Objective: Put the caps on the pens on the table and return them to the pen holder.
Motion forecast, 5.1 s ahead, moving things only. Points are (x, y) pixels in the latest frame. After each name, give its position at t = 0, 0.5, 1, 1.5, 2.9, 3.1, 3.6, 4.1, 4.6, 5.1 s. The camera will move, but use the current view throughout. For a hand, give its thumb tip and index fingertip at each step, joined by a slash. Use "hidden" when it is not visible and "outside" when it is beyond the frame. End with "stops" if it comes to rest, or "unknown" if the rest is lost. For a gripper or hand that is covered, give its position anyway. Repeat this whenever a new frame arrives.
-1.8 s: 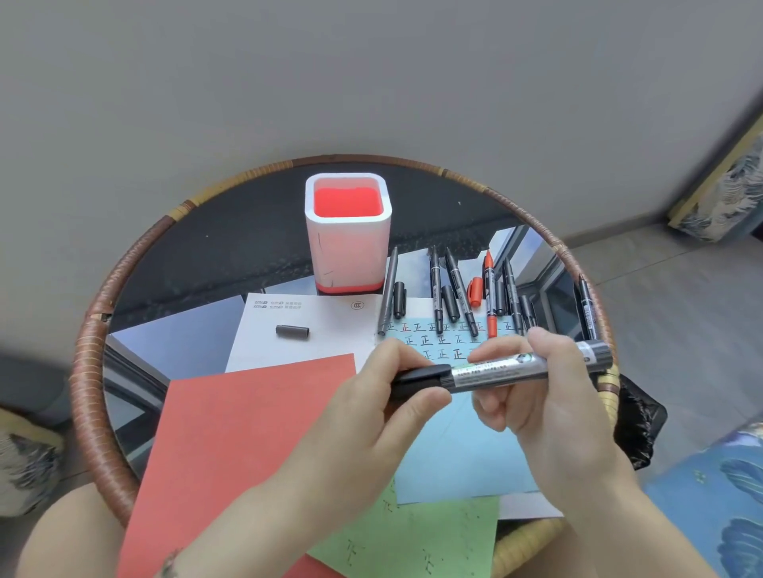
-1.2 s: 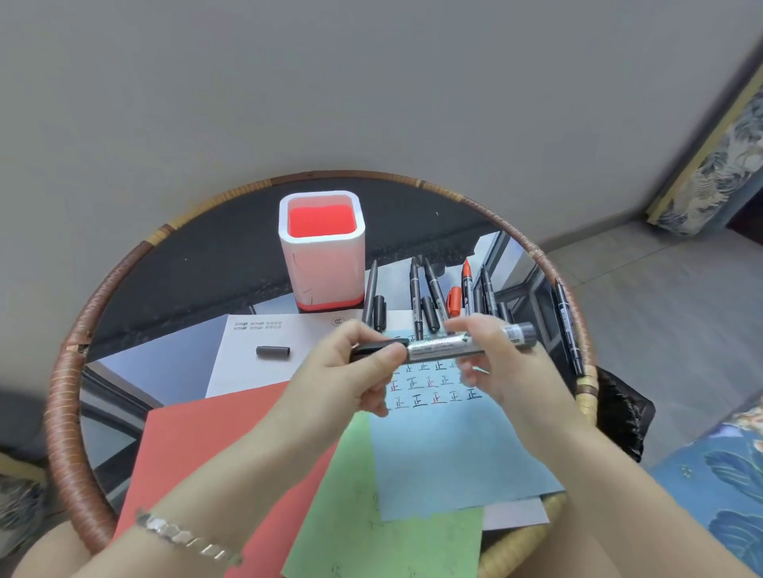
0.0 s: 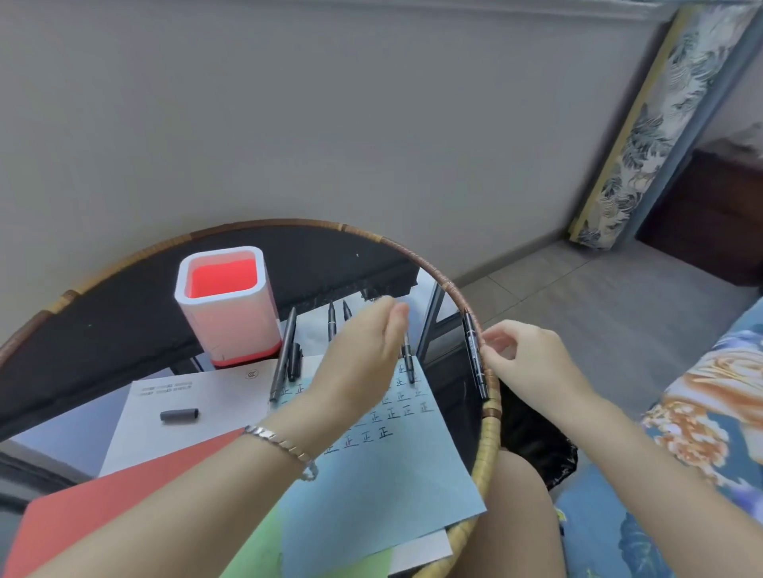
slim black marker pen: (475, 355) (458, 337) (404, 332) (339, 414) (278, 365) (150, 257) (212, 286) (237, 271) stops
black pen cap: (371, 364) (253, 387) (275, 387) (245, 390) (219, 354) (110, 259) (212, 273) (243, 252) stops
slim black marker pen: (407, 355) (407, 355) (407, 355) (407, 355) (407, 355) (407, 355) (402, 331) (438, 319) (439, 323) (448, 333)
black pen cap: (388, 341) (388, 341) (388, 341) (388, 341) (388, 341) (388, 341) (388, 341) (393, 341) (398, 338) (395, 325)
left hand: (399, 299)/(400, 333) (249, 363)/(259, 369) (273, 367)/(277, 374) (231, 372)/(227, 374) (208, 339)/(213, 336) (105, 254)/(94, 242) (218, 291)/(197, 242) (399, 347)/(393, 313) (401, 332)/(394, 314) (396, 327)/(394, 324)
right hand: (481, 342)/(476, 335) (449, 339)/(455, 329) (409, 348)/(394, 330) (324, 431)/(313, 405) (319, 387)/(312, 379) (377, 351)/(365, 342) (402, 349)/(405, 324) (452, 345)/(432, 320) (456, 345)/(439, 322) (449, 345)/(443, 346)

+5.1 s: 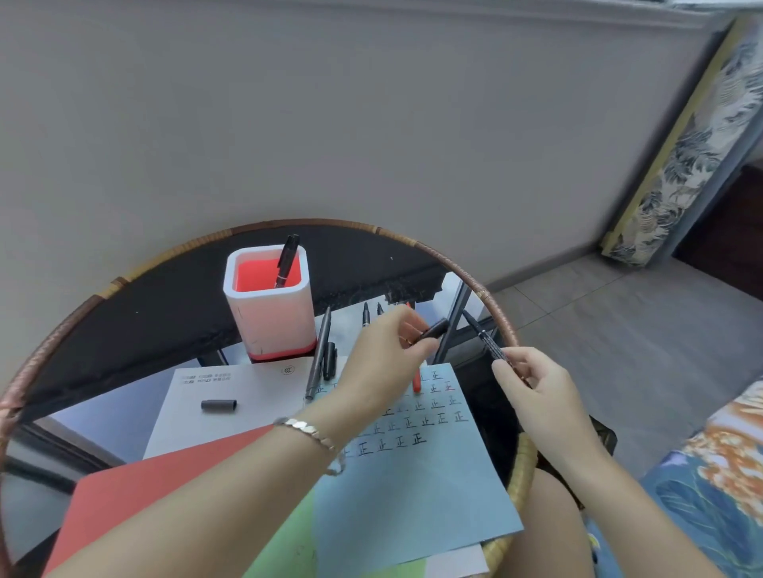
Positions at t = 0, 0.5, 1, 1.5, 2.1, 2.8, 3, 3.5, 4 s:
slim black marker pen: (490, 343) (362, 388) (344, 404) (341, 410) (343, 404) (244, 277) (238, 285) stops
black pen cap: (434, 331) (268, 383) (263, 396) (296, 408) (290, 389) (236, 267) (225, 277) stops
red marker pen: (415, 354) (415, 354) (415, 354) (415, 354) (415, 354) (421, 338) (443, 343) (474, 360) (419, 363)
red pen cap: (399, 345) (399, 345) (399, 345) (399, 345) (399, 345) (399, 345) (399, 345) (402, 347) (301, 350)
left hand: (436, 333)/(434, 330) (260, 387)/(271, 379) (260, 398)/(268, 385) (323, 414)/(322, 404) (313, 380)/(316, 381) (248, 268)/(238, 242) (308, 305)/(300, 260) (397, 347)/(410, 318) (303, 331)/(319, 343)
right hand: (490, 355)/(486, 356) (380, 399)/(372, 391) (368, 412)/(354, 400) (367, 403)/(357, 392) (350, 400)/(342, 388) (418, 351)/(422, 361) (455, 351)/(440, 365) (479, 362)/(466, 373) (424, 371)/(409, 380)

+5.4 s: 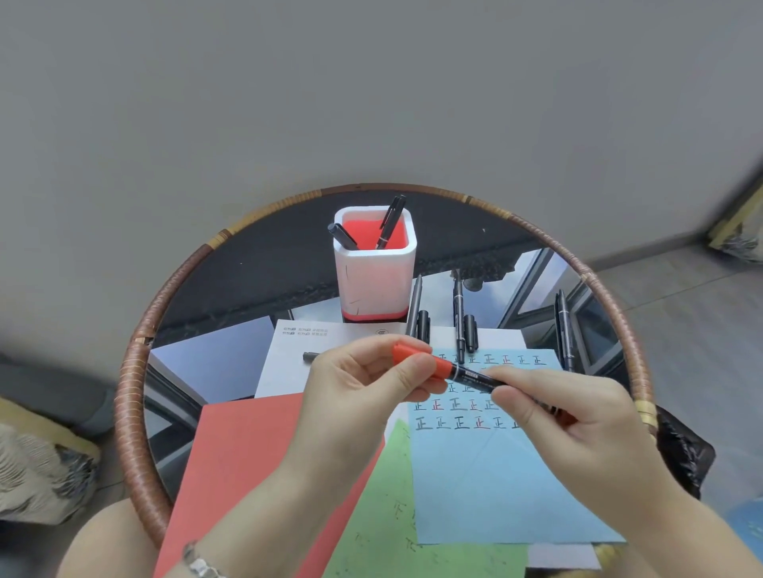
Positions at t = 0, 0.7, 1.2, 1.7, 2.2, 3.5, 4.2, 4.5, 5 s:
red marker pen: (485, 383) (494, 354) (446, 265) (406, 251) (381, 243) stops
red pen cap: (421, 360) (434, 339) (390, 253) (385, 243) (383, 237) stops
slim black marker pen: (565, 333) (619, 337) (565, 321) (530, 330) (580, 337) (463, 388) (484, 391) (480, 375) (464, 357)
black pen cap: (471, 333) (471, 333) (471, 333) (471, 333) (473, 336) (381, 366) (442, 359) (423, 354) (422, 339)
slim black marker pen: (459, 318) (459, 318) (459, 318) (459, 318) (459, 318) (459, 318) (459, 318) (459, 318) (575, 336)
left hand: (436, 354)/(443, 355) (439, 327)/(446, 322) (406, 249)/(400, 221) (372, 226)/(375, 196) (481, 344)/(491, 304) (392, 352)/(391, 357) (479, 373)/(461, 355) (428, 335)/(426, 345) (431, 323)/(426, 320)
right hand: (501, 386)/(473, 354) (598, 338)/(583, 331) (581, 349)/(553, 314) (525, 341)/(514, 324) (572, 349)/(565, 332) (468, 409)/(460, 375) (469, 431)/(483, 407) (547, 356)/(539, 376) (577, 353)/(555, 321)

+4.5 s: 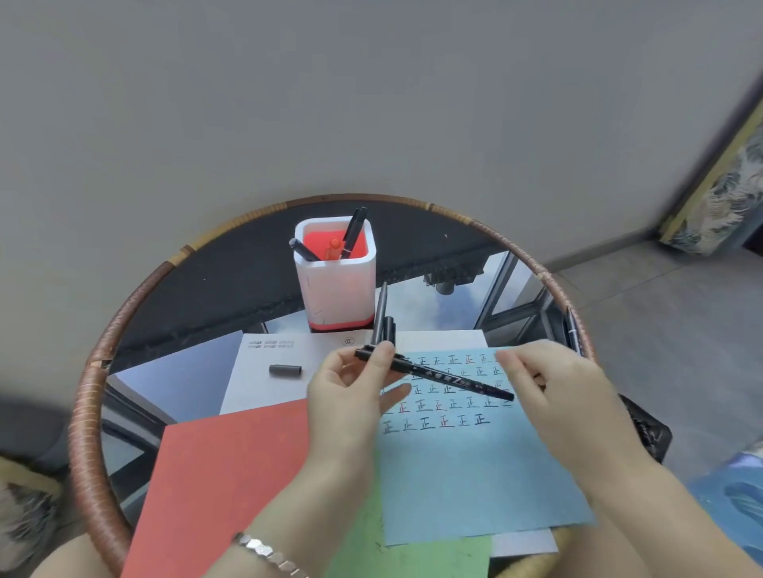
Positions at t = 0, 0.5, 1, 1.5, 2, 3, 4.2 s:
slim black marker pen: (439, 375) (424, 358) (315, 226) (329, 243) stops
black pen cap: (384, 359) (382, 343) (300, 205) (324, 234) stops
slim black marker pen: (572, 334) (521, 332) (471, 323) (481, 335) (495, 348) (431, 404) (413, 411)
black pen cap: (389, 330) (389, 330) (389, 330) (389, 338) (379, 344) (333, 383) (366, 391)
left hand: (388, 339)/(387, 349) (387, 328)/(381, 325) (325, 205)/(317, 194) (395, 336)/(404, 306) (362, 300)/(378, 330) (331, 375)/(349, 368) (399, 401)/(403, 382)
right hand: (501, 353)/(496, 372) (533, 348)/(512, 319) (471, 333)/(461, 317) (481, 345)/(471, 332) (494, 359)/(485, 349) (435, 422)/(428, 390) (435, 485)/(423, 420)

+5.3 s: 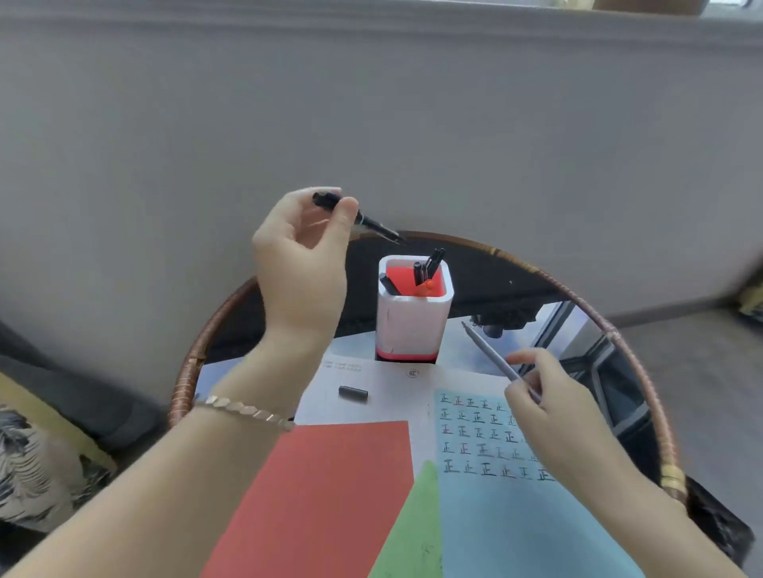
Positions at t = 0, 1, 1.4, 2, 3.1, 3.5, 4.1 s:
slim black marker pen: (361, 219) (402, 276) (402, 276) (402, 276) (402, 276) (397, 266) hidden
black pen cap: (335, 204) (391, 262) (391, 262) (391, 262) (391, 262) (389, 249) hidden
gray pen: (502, 362) (486, 411) (483, 428) (471, 438) (477, 349) (487, 233) hidden
gray pen cap: (353, 393) (355, 383) (388, 405) (406, 425) (399, 317) (439, 256) hidden
left hand: (351, 197)/(353, 195) (362, 378)/(368, 383) (389, 405)/(402, 399) (420, 427)/(433, 423) (371, 284)/(355, 254) (387, 230)/(395, 209) (418, 267)/(434, 248)
right hand: (516, 378)/(497, 362) (488, 424)/(478, 424) (501, 451)/(479, 422) (508, 447)/(481, 426) (489, 355)/(497, 354) (488, 214)/(483, 220) (437, 278)/(439, 239)

